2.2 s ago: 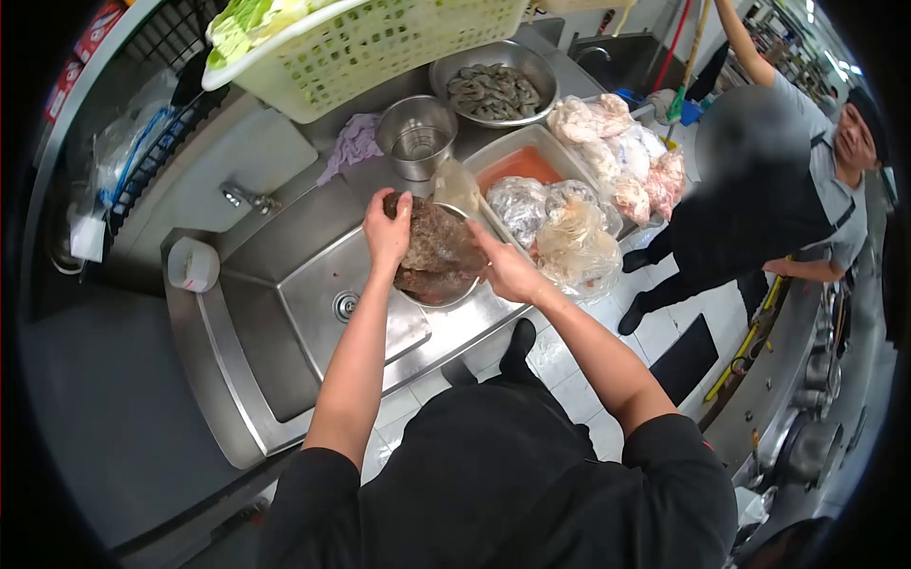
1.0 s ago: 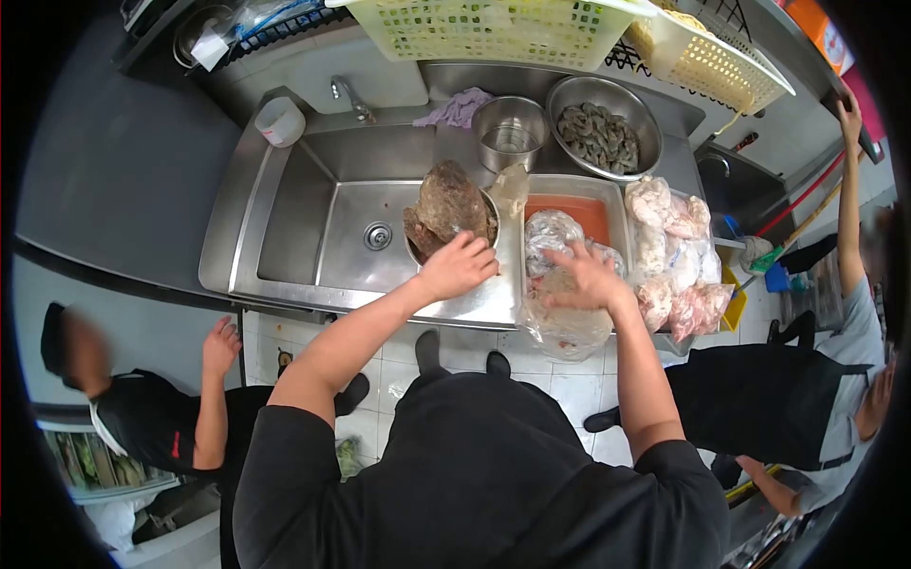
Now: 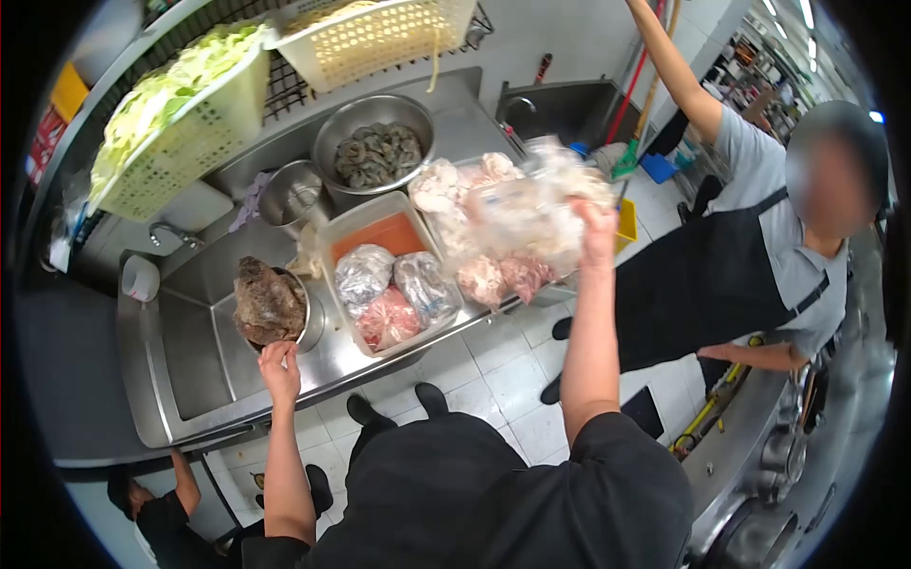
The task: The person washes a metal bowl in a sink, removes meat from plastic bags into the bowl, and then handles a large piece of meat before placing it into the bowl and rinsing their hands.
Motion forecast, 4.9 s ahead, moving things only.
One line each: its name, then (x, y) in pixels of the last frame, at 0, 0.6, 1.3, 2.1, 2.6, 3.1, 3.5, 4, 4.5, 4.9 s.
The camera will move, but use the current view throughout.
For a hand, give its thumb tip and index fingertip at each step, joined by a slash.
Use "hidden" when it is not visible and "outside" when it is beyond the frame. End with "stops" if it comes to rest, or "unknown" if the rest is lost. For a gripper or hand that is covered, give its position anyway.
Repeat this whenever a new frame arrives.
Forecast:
small yellowish plastic bag: (307, 250) (307, 250) (362, 174) hidden hidden hidden hidden hidden hidden hidden
left hand: (295, 348)/(293, 347) (296, 346)/(296, 342) (287, 358)/(282, 352) (269, 353)/(263, 354) (251, 347)/(251, 343) (182, 233)/(188, 232) (188, 240)/(189, 241) (225, 257)/(228, 255) (193, 258)/(206, 254) (204, 243)/(208, 250)
right hand: (572, 204)/(573, 190) (441, 189)/(446, 173) (404, 164)/(403, 160) (548, 205)/(489, 196) (509, 180)/(514, 169) (203, 303)/(202, 306) (207, 327)/(210, 329) (227, 328)/(230, 330) (191, 244)/(192, 244) (197, 282)/(201, 287)

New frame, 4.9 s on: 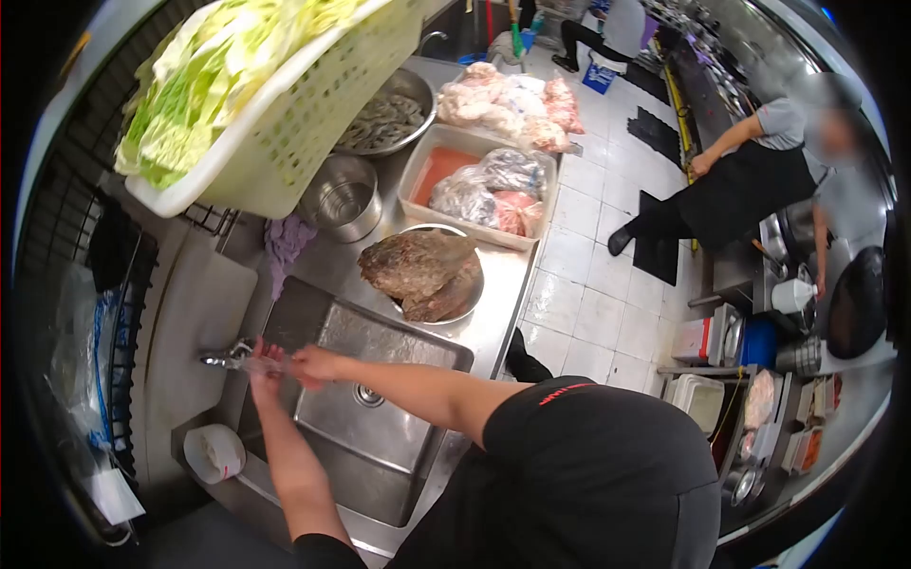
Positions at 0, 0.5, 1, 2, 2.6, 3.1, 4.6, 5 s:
large brown slab of meat: (413, 262) (413, 262) (413, 262) (413, 262) (424, 261) (436, 262) (482, 249) (481, 247)
round metal bowl for meat: (436, 280) (436, 280) (436, 280) (445, 282) (444, 282) (446, 281) (466, 278) (468, 276)
left hand: (254, 339)/(262, 345) (215, 322)/(231, 329) (363, 321)/(359, 323) (367, 353)/(367, 353) (407, 273)/(371, 264) (441, 263)/(391, 243) (484, 241)/(470, 245) (483, 241)/(473, 243)
right hand: (293, 371)/(298, 376) (432, 362)/(429, 360) (487, 264)/(486, 277) (481, 272)/(476, 276) (479, 273)/(481, 278) (481, 271)/(473, 272) (498, 271)/(493, 277) (503, 272)/(497, 278)

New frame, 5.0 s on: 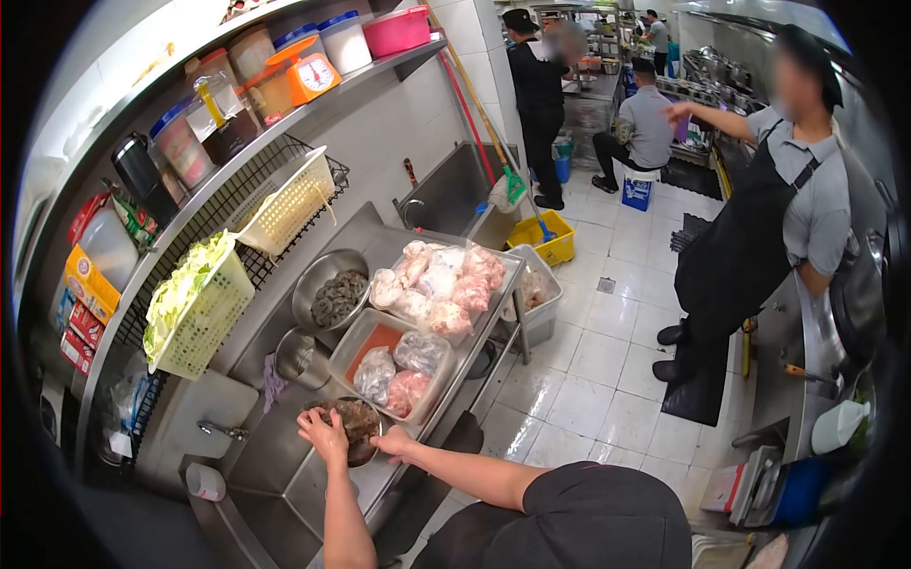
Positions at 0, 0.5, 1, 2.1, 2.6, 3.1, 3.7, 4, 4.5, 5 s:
large brown slab of meat: (346, 417) (345, 417) (344, 420) (339, 426) (330, 429) (329, 427) (335, 417) (335, 431) (345, 439) (339, 433)
left hand: (333, 414)/(322, 414) (333, 414)/(318, 413) (320, 408)/(307, 411) (326, 425)/(297, 425) (324, 424)/(297, 425) (306, 416)/(289, 418) (299, 418)/(290, 415) (313, 452)/(295, 430) (321, 463)/(306, 449) (324, 455)/(306, 439)
right hand: (369, 438)/(379, 441) (369, 439)/(380, 446) (370, 441)/(379, 446) (369, 440)/(386, 450) (361, 444)/(342, 396) (353, 437)/(330, 402) (351, 435)/(326, 404) (347, 438)/(335, 425) (359, 443)/(346, 437) (360, 440)/(344, 425)

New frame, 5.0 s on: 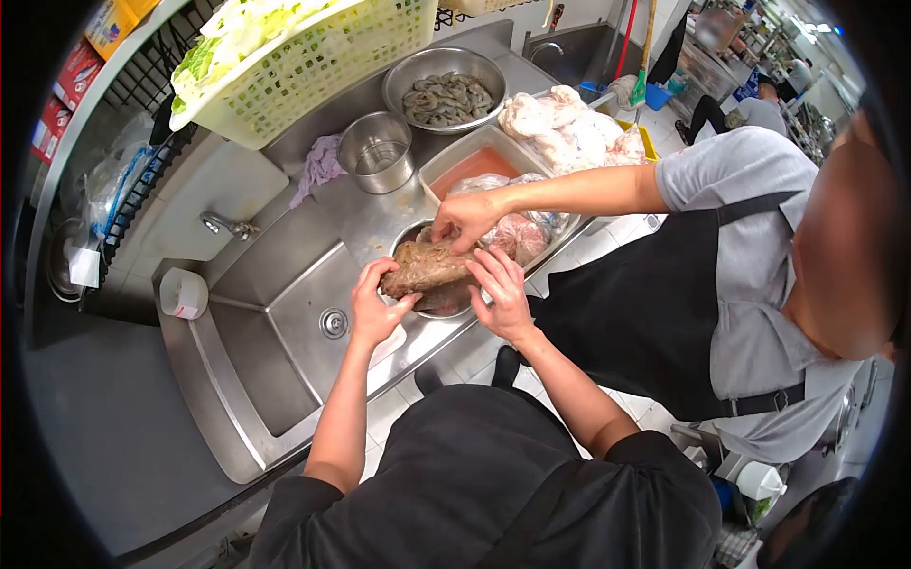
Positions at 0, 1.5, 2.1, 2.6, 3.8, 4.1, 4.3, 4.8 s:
large brown slab of meat: (427, 266) (404, 289) (447, 263) (441, 252) (438, 244) (442, 245) (453, 243) (458, 242)
smaller brown piece of meat: (446, 296) (446, 296) (446, 296) (446, 296) (446, 296) (446, 296) (446, 296) (419, 289)
left hand: (415, 297)/(396, 270) (419, 295)/(403, 268) (424, 293)/(402, 267) (421, 274)/(399, 250) (411, 262)/(395, 244) (415, 268)/(395, 244) (425, 264)/(412, 222) (440, 267)/(433, 224)
right hand: (478, 290)/(472, 267) (458, 320)/(456, 316) (460, 322)/(461, 321) (460, 316)/(462, 318) (459, 317)/(459, 321) (464, 320)/(461, 321) (463, 319)/(462, 321) (430, 316)/(424, 287)

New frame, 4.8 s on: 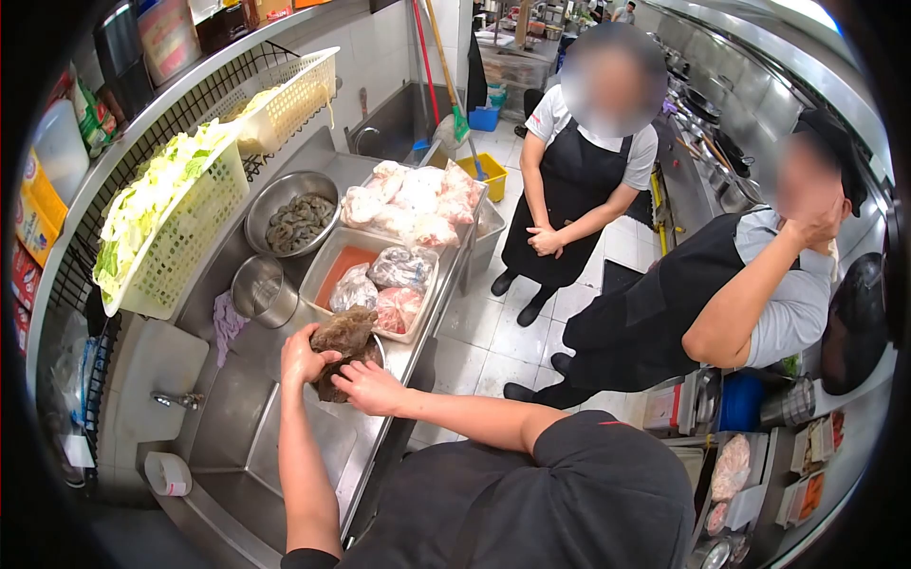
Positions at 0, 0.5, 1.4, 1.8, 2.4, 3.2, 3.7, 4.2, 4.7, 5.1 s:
large brown slab of meat: (343, 331) (343, 332) (338, 334) (335, 335) (331, 331) (330, 337) stops
smaller brown piece of meat: (335, 383) (362, 365) (364, 363) (366, 361) (343, 376) (361, 367) (362, 365) (363, 368) (339, 388) (339, 388)
left hand: (338, 357)/(319, 327) (337, 359)/(317, 330) (331, 363)/(309, 330) (330, 367)/(307, 336) (332, 359)/(308, 338) (337, 364)/(306, 348) (336, 365)/(310, 352) (336, 366)/(308, 351) (333, 368)/(307, 352) (323, 364)/(301, 352)
right hand: (353, 399)/(336, 379) (331, 398)/(323, 389) (329, 399)/(332, 383) (328, 399)/(334, 379) (364, 391)/(343, 393) (376, 393)/(366, 364) (385, 368)/(374, 362) (377, 340)/(362, 336) (382, 344)/(370, 339) (381, 338)/(372, 331)

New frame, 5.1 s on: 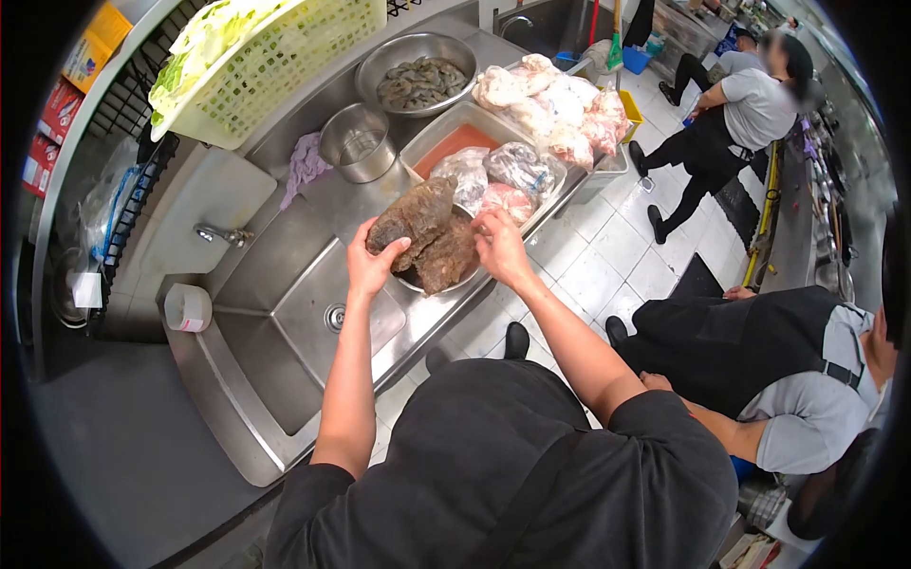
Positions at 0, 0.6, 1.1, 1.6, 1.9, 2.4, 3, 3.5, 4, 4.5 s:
large brown slab of meat: (413, 216) (395, 228) (383, 230) (393, 234) stops
round metal bowl for meat: (436, 255) (436, 255) (436, 255) (402, 263) (402, 263) (411, 265) stops
plastic tub of bagged meat: (484, 168) (484, 168) (484, 168) (485, 172) (480, 163) (479, 171) (480, 164) (478, 157) (484, 158) (456, 149)
steel bowl of shrimp: (416, 77) (416, 77) (416, 77) (416, 77) (416, 77) (416, 77) (422, 70) (447, 54) (481, 31) (481, 28)
left hand: (406, 243)/(384, 221) (385, 249)/(366, 233) (362, 250)/(335, 232) (370, 279)/(348, 272) (376, 281)/(354, 273) (305, 239)/(301, 239) (400, 107)/(399, 111) (411, 83)/(406, 85) (451, 60)/(451, 62) (327, 148)/(315, 145)
right hand: (481, 237)/(474, 225) (467, 250)/(471, 251) (520, 230)/(523, 240) (516, 214)/(507, 225) (503, 209)/(493, 220) (509, 214)/(504, 227) (513, 219)/(508, 235) (512, 212)/(506, 227) (511, 210)/(505, 224) (493, 197)/(485, 211)

